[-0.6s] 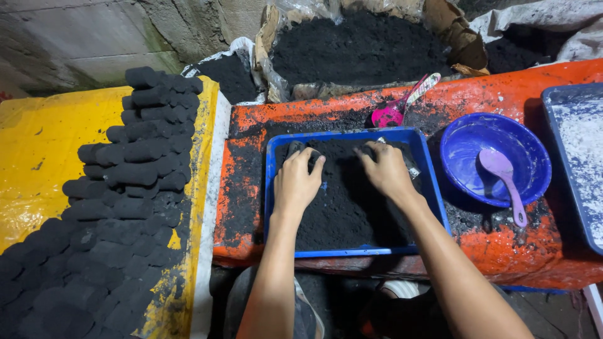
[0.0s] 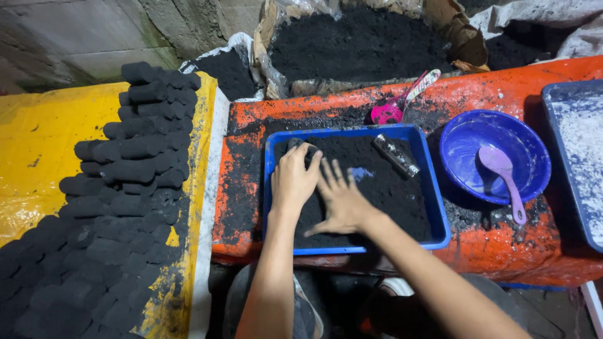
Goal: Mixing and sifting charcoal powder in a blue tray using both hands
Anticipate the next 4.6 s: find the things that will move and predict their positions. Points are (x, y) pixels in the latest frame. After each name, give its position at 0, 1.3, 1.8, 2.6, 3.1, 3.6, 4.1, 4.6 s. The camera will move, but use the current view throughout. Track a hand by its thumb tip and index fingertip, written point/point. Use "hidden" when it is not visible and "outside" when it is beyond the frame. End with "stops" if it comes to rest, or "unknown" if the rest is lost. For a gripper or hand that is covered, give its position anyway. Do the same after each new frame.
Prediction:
black charcoal powder: (363, 193) (340, 192) (336, 195) (348, 192) (349, 195) (342, 193) (343, 193) (352, 186)
left hand: (317, 154)/(318, 153) (314, 157)/(314, 157) (308, 149)/(303, 148) (307, 150)/(303, 150) (314, 149)/(314, 146) (319, 157)/(320, 153) (322, 162)/(323, 155) (355, 233)/(326, 180)
right hand: (304, 239)/(311, 167) (347, 150)/(352, 155) (329, 170)/(329, 151) (304, 194)/(321, 145) (336, 185)/(334, 178) (355, 160)/(355, 150) (362, 157)/(363, 148) (378, 227)/(379, 178)

